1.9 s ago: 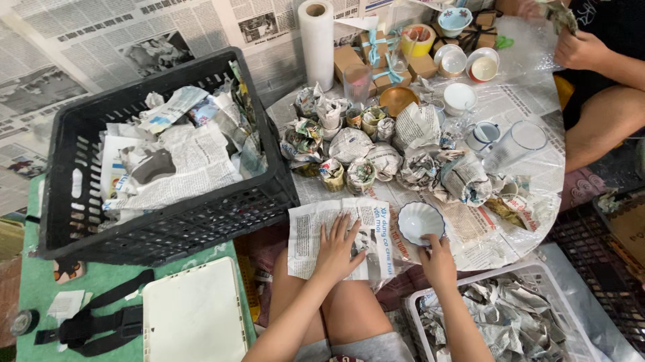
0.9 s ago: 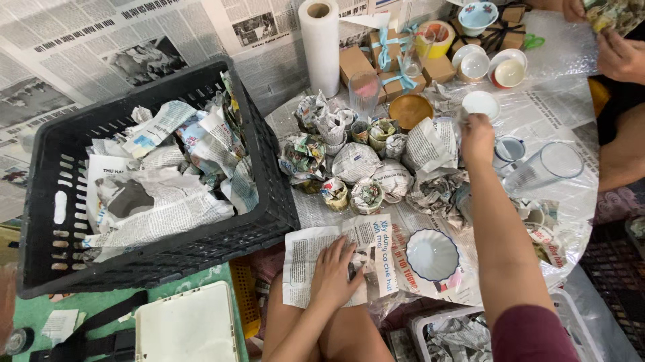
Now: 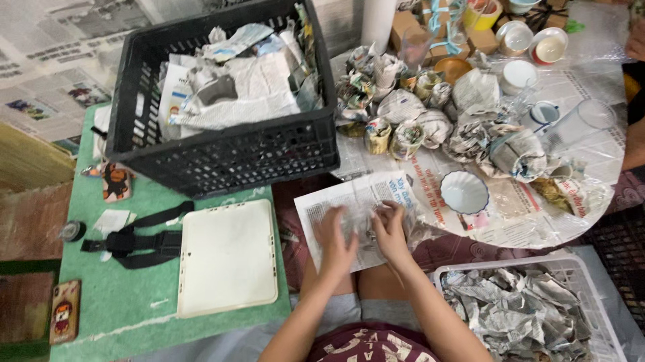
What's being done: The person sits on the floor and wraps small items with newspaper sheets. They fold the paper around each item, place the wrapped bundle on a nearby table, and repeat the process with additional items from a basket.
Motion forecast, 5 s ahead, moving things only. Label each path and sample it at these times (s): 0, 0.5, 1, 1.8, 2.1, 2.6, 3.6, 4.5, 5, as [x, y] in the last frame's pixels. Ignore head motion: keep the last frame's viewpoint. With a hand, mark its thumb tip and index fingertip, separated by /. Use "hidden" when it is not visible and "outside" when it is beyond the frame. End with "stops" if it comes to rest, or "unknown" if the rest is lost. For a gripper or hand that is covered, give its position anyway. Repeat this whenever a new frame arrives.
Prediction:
newspaper sheet with blue headline: [357, 219] [345, 229] [339, 238] [348, 243] [346, 244] [349, 226] [340, 219] [340, 226] [334, 229]
small clear glass: [378, 219] [355, 229] hidden hidden hidden hidden hidden hidden hidden
left hand: [353, 233]/[338, 206] [322, 255]/[322, 249] [323, 252]/[317, 243] [333, 260]/[332, 254] [333, 281]/[306, 255] [340, 249]/[340, 245] [346, 253]/[339, 240] [340, 257]/[344, 240] [344, 265]/[344, 244]
right hand: [372, 215]/[384, 203] [347, 235]/[349, 219] [340, 263]/[341, 245] [357, 274]/[345, 247] [364, 266]/[352, 241] [365, 259]/[365, 248] [361, 253]/[358, 240] [362, 260]/[355, 237] [360, 253]/[357, 243]

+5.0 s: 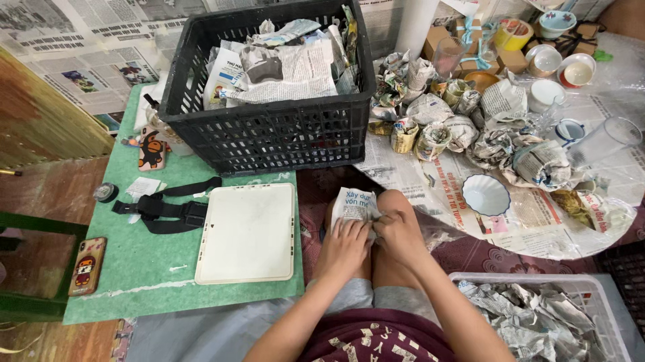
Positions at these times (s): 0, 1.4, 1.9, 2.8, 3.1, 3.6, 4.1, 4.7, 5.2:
newspaper sheet with blue headline: [357, 209] [368, 230] [365, 226] [349, 214] [368, 215] [384, 210] [386, 206] [377, 203] [407, 216]
left hand: [363, 243]/[365, 222] [365, 231]/[357, 219] [358, 206]/[351, 204] [330, 216]/[318, 204] [359, 211]/[356, 199] [379, 205]/[373, 198] [383, 204]/[373, 187] [393, 203]/[387, 202] [419, 233]/[417, 212]
right hand: [379, 234]/[377, 225] [379, 240]/[374, 223] [373, 239]/[369, 215] [368, 235]/[371, 210] [376, 235]/[384, 212] [381, 226]/[394, 207] [384, 226]/[398, 205] [373, 234]/[396, 209] [396, 235]/[398, 215]

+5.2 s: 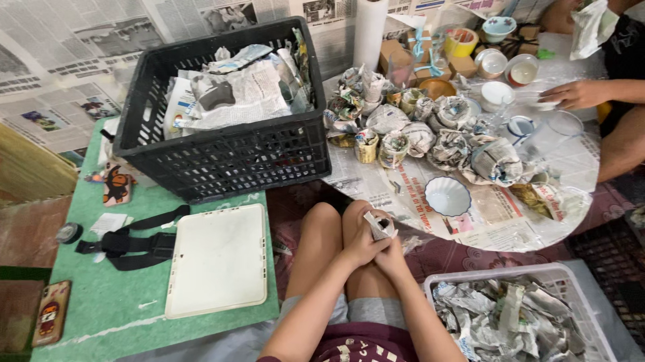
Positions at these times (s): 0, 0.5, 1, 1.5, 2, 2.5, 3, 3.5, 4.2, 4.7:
newspaper sheet with blue headline: [380, 225] [383, 227] [385, 232] [380, 224] [385, 233] [384, 228] [380, 235] [384, 236] [392, 231] [381, 203]
left hand: [392, 241]/[388, 221] [383, 239]/[378, 214] [384, 229]/[387, 218] [388, 246]/[384, 228] [385, 243]/[377, 239] [378, 243]/[383, 238] [381, 225]/[379, 214] [380, 229]/[389, 226] [404, 230]/[395, 209] [396, 205]/[392, 191]
right hand: [372, 245]/[372, 225] [375, 237]/[377, 222] [372, 241]/[375, 224] [369, 235]/[372, 223] [370, 244]/[376, 222] [371, 240]/[375, 225] [371, 242]/[375, 223] [372, 245]/[376, 226] [377, 245]/[382, 232] [378, 225]/[404, 187]

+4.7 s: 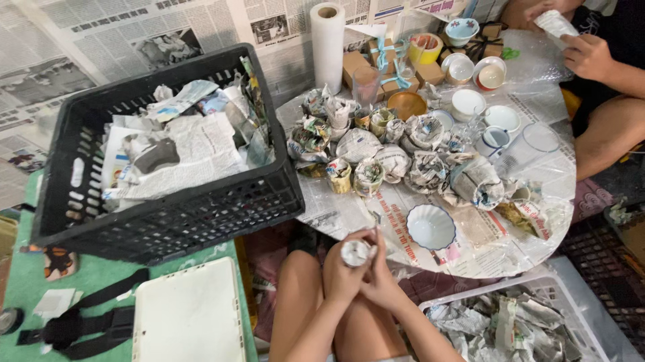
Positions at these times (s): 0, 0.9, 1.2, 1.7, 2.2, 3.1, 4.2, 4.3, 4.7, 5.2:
white scalloped bowl with blue rim: [431, 226] [431, 226] [431, 226] [431, 226] [431, 226] hidden [436, 224] [433, 223] [380, 214] [372, 215]
newspaper sheet with blue headline: [356, 252] [412, 191] [403, 186] [410, 148] [360, 62] hidden hidden hidden hidden hidden
left hand: [372, 254]/[365, 239] [404, 208]/[393, 179] [393, 201]/[386, 175] [357, 192]/[354, 179] [335, 143]/[324, 123] [329, 139]/[318, 128] [347, 194]/[346, 175] [354, 212]/[357, 195] [350, 213]/[352, 205] [255, 155]/[250, 137]
right hand: [356, 277]/[378, 230] [415, 197]/[425, 177] [414, 195]/[423, 174] [422, 157]/[434, 133] [365, 68]/[371, 44] [323, 100]/[315, 99] [451, 239]/[461, 238] [447, 236]/[447, 233] [398, 221]/[396, 220] [392, 205]/[397, 190]

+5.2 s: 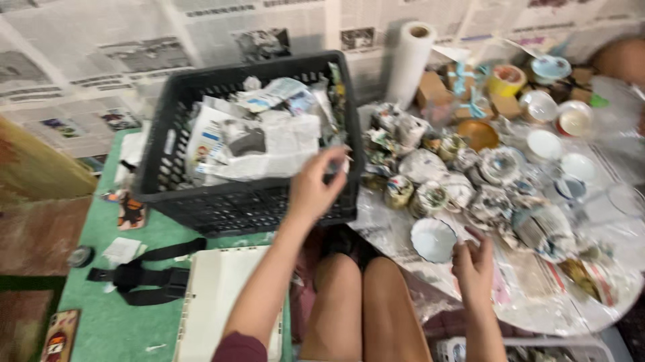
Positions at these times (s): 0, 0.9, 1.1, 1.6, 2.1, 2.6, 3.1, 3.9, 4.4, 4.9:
newspaper sheet with blue stripes: hidden hidden hidden hidden hidden hidden hidden [274, 160] [270, 107] [283, 114]
newspaper sheet with dark photo: [267, 146] [179, 127] [180, 127] [198, 135] [184, 132] [153, 137] stops
crumpled newspaper sheet: hidden hidden hidden hidden [269, 144] [273, 149] [253, 108] [217, 85] [216, 95] [211, 104]
left hand: [343, 171]/[342, 153] [221, 148]/[217, 110] [259, 148]/[267, 113] [248, 152]/[248, 145] [241, 154]/[247, 144] [252, 128]/[253, 124] [210, 93]/[198, 82] [196, 96]/[196, 90] [203, 111]/[180, 92] [278, 144]/[224, 86]
right hand: [459, 245]/[466, 230] [298, 154]/[291, 134] [293, 142]/[287, 129] [276, 173]/[273, 169] [273, 192]/[263, 182] [273, 128]/[283, 126] [286, 103]/[295, 94] [252, 149]/[256, 126] [281, 92]/[279, 70] [284, 101]/[280, 85]

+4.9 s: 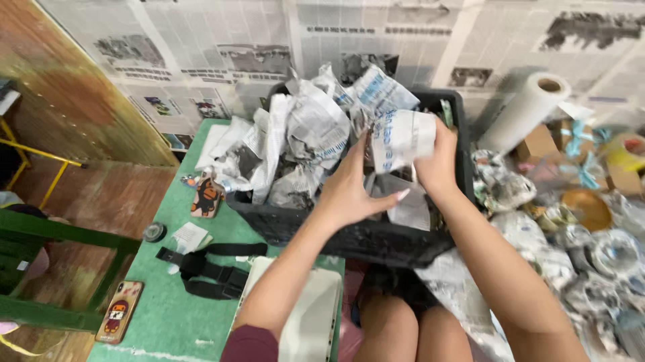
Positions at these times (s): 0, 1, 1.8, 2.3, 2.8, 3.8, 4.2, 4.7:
newspaper sheet with blue stripes: [403, 156] outside outside outside outside outside outside outside
left hand: [404, 197]/[363, 124] [463, 309]/[456, 300] outside/[415, 340] [430, 354]/[421, 350] [421, 344]/[412, 335] outside outside outside
right hand: [408, 143]/[409, 127] outside outside outside outside outside outside outside

